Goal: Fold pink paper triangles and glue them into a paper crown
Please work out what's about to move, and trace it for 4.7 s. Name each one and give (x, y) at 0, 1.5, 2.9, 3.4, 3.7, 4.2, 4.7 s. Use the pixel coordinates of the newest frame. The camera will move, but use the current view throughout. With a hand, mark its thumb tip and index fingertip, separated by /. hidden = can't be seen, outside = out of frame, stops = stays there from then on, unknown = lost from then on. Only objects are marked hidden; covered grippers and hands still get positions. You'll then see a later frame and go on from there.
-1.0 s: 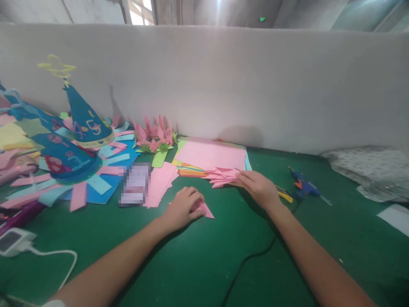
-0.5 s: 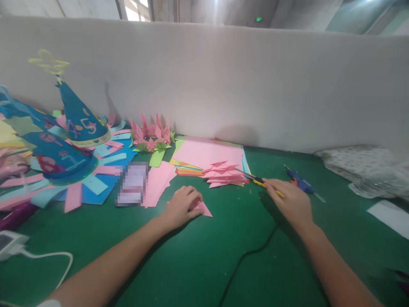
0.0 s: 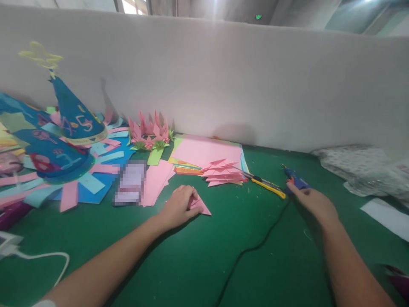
blue hot glue gun: (298, 183) (258, 189) (258, 194) stops
folded pink paper triangle: hidden hidden (220, 195) (215, 201) (212, 205) (212, 211) (209, 211)
left hand: (202, 208)/(197, 201) (197, 205)/(195, 203) (198, 208)/(193, 204) (197, 210)/(193, 206) (198, 212)/(194, 208) (199, 213)/(197, 209) (202, 222)/(197, 207)
right hand: (288, 184)/(296, 199) (261, 198)/(263, 202) (234, 204)/(235, 198) (223, 202)/(226, 198) (219, 205)/(214, 199) (214, 208)/(207, 203) (216, 210)/(203, 205)

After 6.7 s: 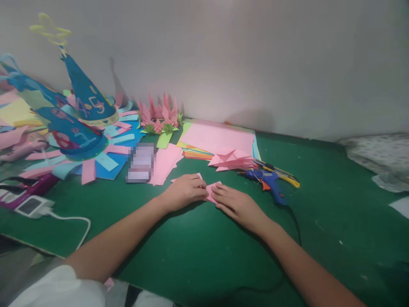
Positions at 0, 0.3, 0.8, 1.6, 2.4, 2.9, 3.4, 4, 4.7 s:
left hand: (207, 198)/(205, 198) (203, 199)/(203, 200) (207, 213)/(210, 205) (201, 198)/(204, 199) (200, 198)/(204, 197) (195, 194)/(202, 196) (195, 192)/(199, 194) (197, 194)/(200, 194) (199, 193)/(205, 194)
right hand: (218, 205)/(208, 197) (217, 205)/(208, 196) (218, 205)/(209, 198) (219, 204)/(210, 199) (218, 203)/(209, 198) (218, 205)/(209, 195) (218, 204)/(207, 195) (217, 205)/(210, 202) (216, 206)/(211, 205)

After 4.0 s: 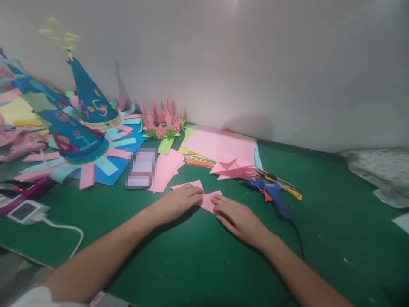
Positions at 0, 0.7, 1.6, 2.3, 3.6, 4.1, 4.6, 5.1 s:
blue hot glue gun: (272, 190) (272, 190) (272, 190) (272, 190) (271, 194) (237, 198) (234, 203) (234, 204)
folded pink paper triangle: (212, 200) (213, 203) (213, 203) (216, 207) (220, 214) stops
right hand: (219, 216)/(211, 212) (217, 217)/(212, 215) (215, 220)/(205, 211) (219, 218)/(210, 218) (266, 211)/(264, 210) (232, 207)/(243, 219) (229, 210)/(229, 213) (228, 211)/(225, 210)

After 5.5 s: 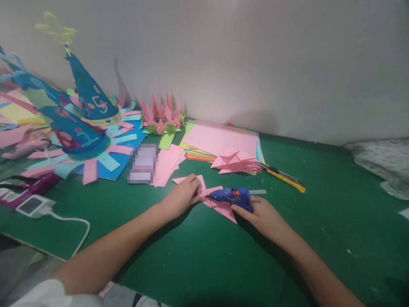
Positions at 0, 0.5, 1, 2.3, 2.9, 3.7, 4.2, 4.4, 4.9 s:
blue hot glue gun: (236, 197) (237, 198) (238, 199) (251, 185) (263, 182) (270, 184) stops
folded pink paper triangle: (220, 206) (220, 206) (220, 206) (220, 206) (220, 206) (215, 196) stops
left hand: (205, 198)/(199, 195) (205, 198)/(199, 195) (205, 199)/(199, 194) (205, 197)/(204, 194) (205, 198)/(204, 194) (205, 199)/(206, 194) (207, 198)/(206, 198) (211, 205)/(204, 201) (208, 192)/(206, 196)
right hand: (231, 204)/(229, 205) (233, 205)/(233, 209) (233, 207)/(239, 216) (249, 191)/(256, 196) (265, 184)/(274, 187) (221, 222)/(209, 204) (222, 221)/(209, 204) (223, 222)/(209, 204) (224, 219)/(210, 207)

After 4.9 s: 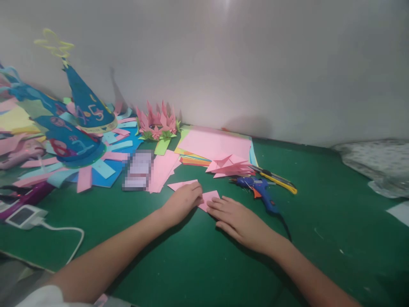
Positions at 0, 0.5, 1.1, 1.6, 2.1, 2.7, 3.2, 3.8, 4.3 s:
folded pink paper triangle: (186, 185) (186, 185) (186, 185) (186, 185) (177, 186) (180, 170) (173, 166) (173, 172) (174, 173)
folded pink paper triangle: (210, 200) (215, 206) (215, 206) (215, 206) (216, 210) (203, 197) (198, 190) (200, 192) (201, 193)
folded pink paper triangle: hidden hidden (211, 170) (216, 164) (232, 205) (228, 205) (225, 204) stops
left hand: (203, 197)/(201, 201) (202, 196)/(205, 197) (198, 197)/(202, 198) (201, 196)/(204, 197) (200, 194)/(205, 194) (196, 185)/(198, 189) (187, 178)/(191, 180) (189, 186)/(194, 190) (197, 190)/(200, 189)
right hand: (218, 223)/(205, 212) (222, 153)/(220, 147) (213, 169)/(209, 161) (219, 168)/(221, 171) (231, 208)/(239, 211) (228, 199)/(226, 196) (225, 199)/(219, 191) (223, 199)/(214, 191) (223, 198)/(215, 190)

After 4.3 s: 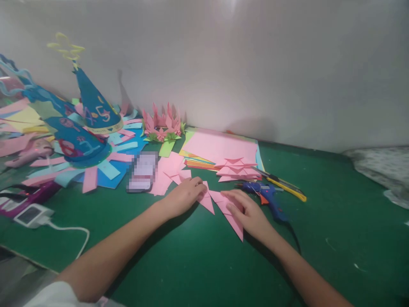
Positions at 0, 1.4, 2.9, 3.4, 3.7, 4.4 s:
folded pink paper triangle: (228, 211) (224, 215) (219, 208) (219, 207) stops
left hand: (201, 194)/(205, 194) (200, 194)/(206, 196) (206, 207)/(203, 202) stops
right hand: (228, 203)/(220, 195) (222, 205)/(212, 201) (218, 217)/(215, 209) (217, 216)/(215, 214) (215, 216)/(217, 216) (215, 217)/(215, 218)

